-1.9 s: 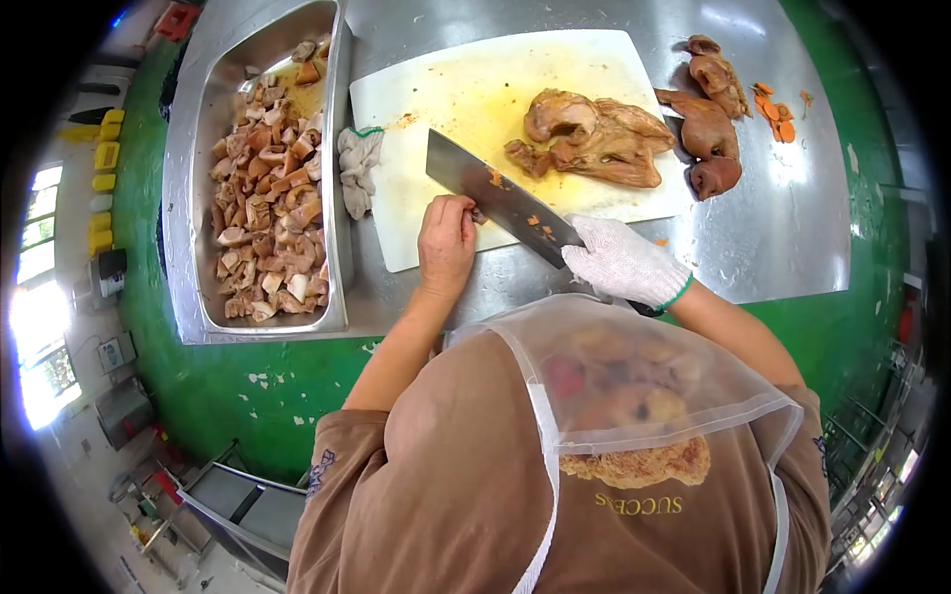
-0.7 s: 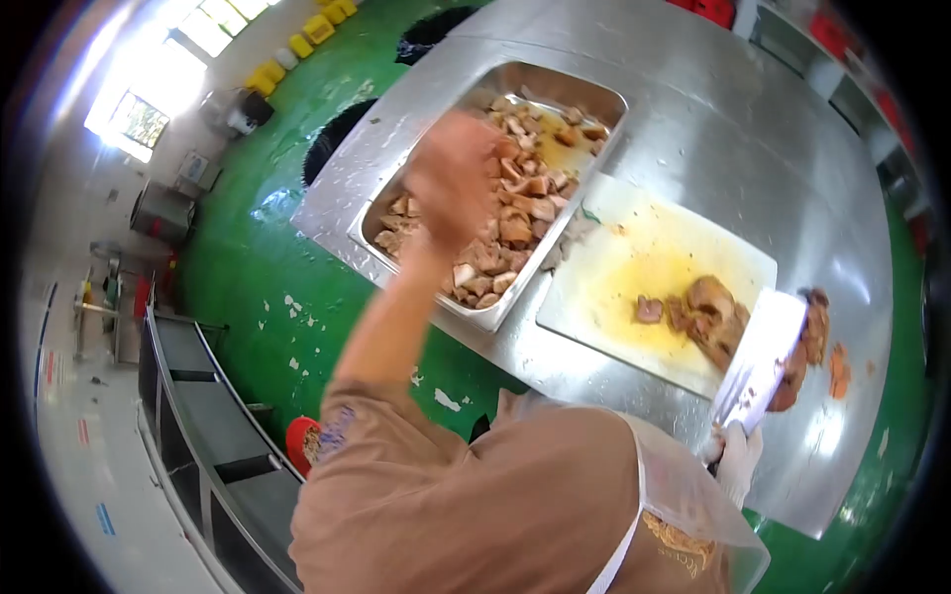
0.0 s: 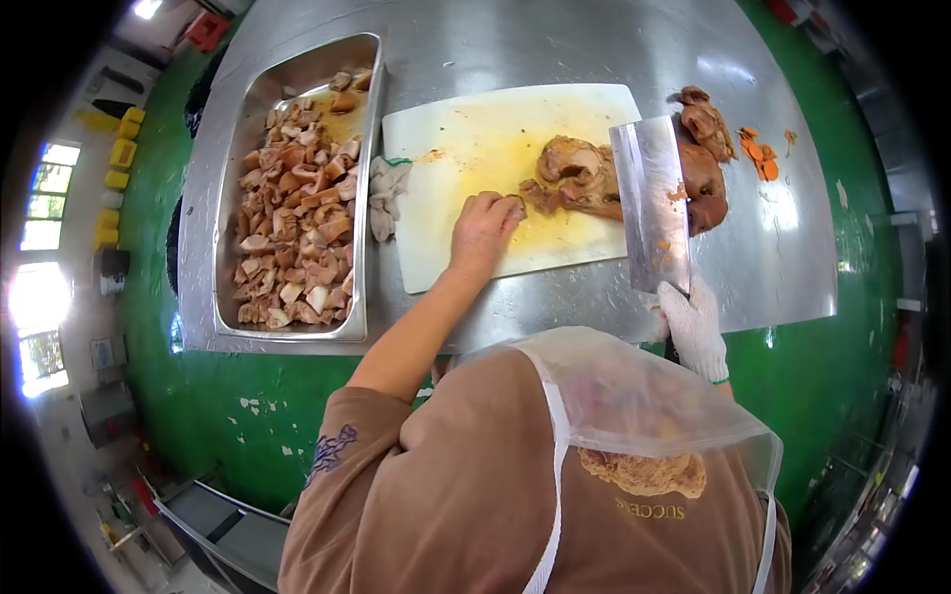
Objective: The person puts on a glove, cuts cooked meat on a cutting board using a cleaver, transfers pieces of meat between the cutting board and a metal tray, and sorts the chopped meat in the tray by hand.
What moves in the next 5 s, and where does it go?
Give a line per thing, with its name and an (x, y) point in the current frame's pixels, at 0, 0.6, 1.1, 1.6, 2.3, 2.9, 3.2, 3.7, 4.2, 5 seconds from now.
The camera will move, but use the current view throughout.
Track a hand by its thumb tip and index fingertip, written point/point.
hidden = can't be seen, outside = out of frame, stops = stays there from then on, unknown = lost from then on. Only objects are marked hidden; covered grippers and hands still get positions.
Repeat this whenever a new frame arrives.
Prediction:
steel cleaver: (654, 211) (686, 235) (695, 241) (704, 234) (636, 217) (550, 223) (536, 210) (568, 185) (592, 174) (553, 159)
large cooked meat piece: (582, 175) (582, 175) (582, 175) (582, 175) (568, 203) (583, 199) (583, 188) (589, 154) (613, 144) (607, 145)
small cooked meat chunk: (538, 195) (544, 195) (491, 191) hidden hidden hidden hidden hidden hidden hidden
left hand: (515, 219)/(511, 206) (543, 218)/(529, 185) (487, 161)/(500, 169) (447, 146)/(455, 114) (548, 229)/(532, 194) (536, 227)/(532, 213) (549, 239)/(553, 205) (519, 229)/(537, 218) (549, 235)/(539, 198) (516, 214)/(512, 198)
right hand: (664, 285)/(659, 280) (686, 296)/(680, 296) (690, 301)/(687, 298) (699, 294)/(694, 292) (654, 301)/(655, 295) (601, 307)/(616, 276) (591, 289)/(606, 256) (615, 238)/(618, 231) (633, 246)/(641, 238) (599, 223)/(608, 215)

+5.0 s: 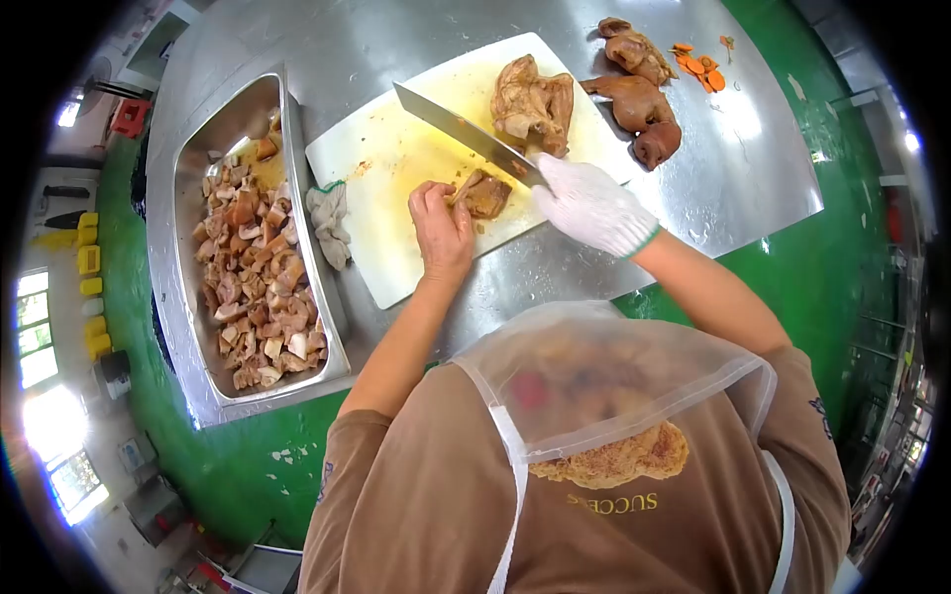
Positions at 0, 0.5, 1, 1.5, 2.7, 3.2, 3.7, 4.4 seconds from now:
steel cleaver: (473, 138) (441, 187) (612, 125) (642, 169) (637, 161) (636, 160) (587, 154) (483, 128)
large cooked meat piece: (532, 104) (532, 104) (532, 104) (532, 104) (532, 104) (536, 108) (508, 161) (491, 162)
short cooked meat portion: (477, 195) (465, 177) (487, 152) (478, 154) (249, 157) hidden hidden hidden
left hand: (458, 204)/(448, 190) (475, 211)/(465, 196) (522, 183)/(490, 137) (499, 157)/(496, 144) (272, 170)/(264, 142) (527, 81)/(510, 51) (477, 156)/(445, 136) (506, 175)/(505, 160)
right hand: (541, 189)/(549, 177) (528, 215)/(531, 198) (638, 199)/(634, 187) (662, 229)/(655, 222) (659, 229)/(660, 226) (659, 229)/(665, 219) (646, 228)/(641, 208) (542, 172)/(546, 173)

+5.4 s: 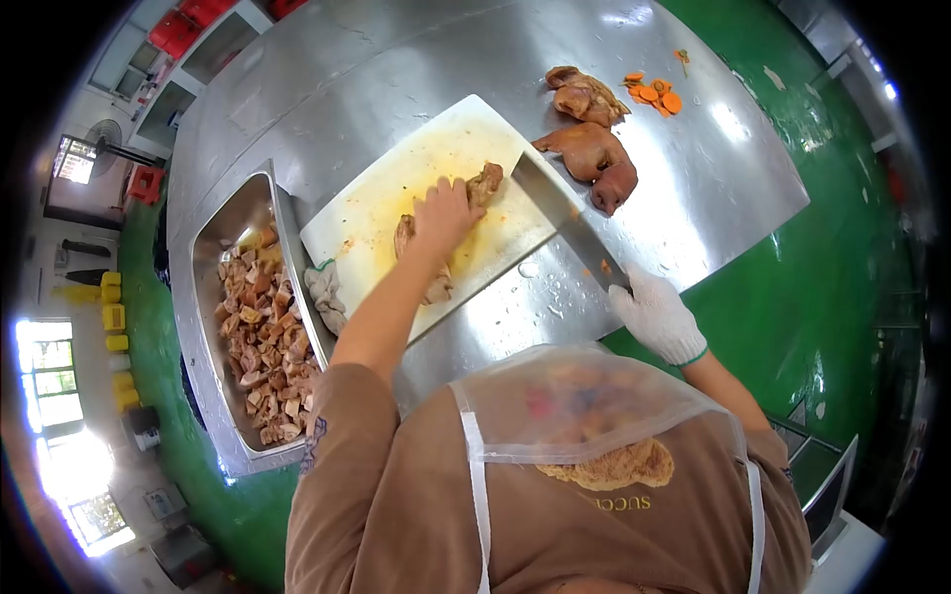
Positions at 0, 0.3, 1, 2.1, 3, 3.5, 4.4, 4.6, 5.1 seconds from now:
steel cleaver: (571, 223) (512, 194) (486, 151) (489, 203) (575, 209) (501, 194) (443, 181) (524, 201) (511, 199)
large cooked meat piece: (421, 257) (421, 257) (421, 257) (421, 257) (421, 257) (421, 257) (425, 282) (446, 245) (467, 230)
cooked meat strip: (475, 190) (479, 204) (477, 212) (478, 219) (495, 170) (480, 216) hidden hidden hidden
left hand: (479, 215)/(459, 189) (483, 234)/(460, 217) (484, 234)/(463, 216) (466, 225)/(462, 220) (498, 170)/(477, 136) (524, 220)/(495, 196) (410, 301)/(412, 265) (438, 261)/(438, 234) (473, 265)/(461, 238)
right hand: (619, 289)/(627, 288) (572, 249)/(586, 243) (540, 190)/(549, 190) (557, 239)/(567, 235) (596, 261)/(593, 262) (516, 257)/(519, 266) (494, 232)/(504, 218) (569, 246)/(573, 237) (565, 251)/(571, 239)

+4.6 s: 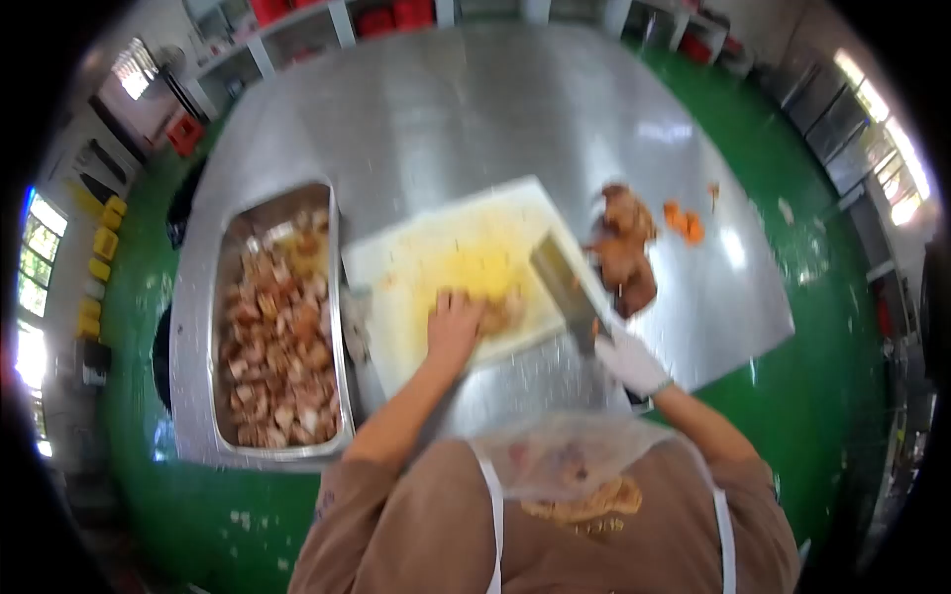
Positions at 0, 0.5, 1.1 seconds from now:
steel cleaver: (571, 294) (562, 290) (515, 279)
large cooked meat piece: (487, 313) (511, 305) (514, 299)
left hand: (475, 325)/(485, 302) (508, 337)/(506, 310) (516, 325)/(516, 308)
right hand: (600, 340)/(601, 334) (596, 344)/(601, 335) (567, 320)/(573, 321)

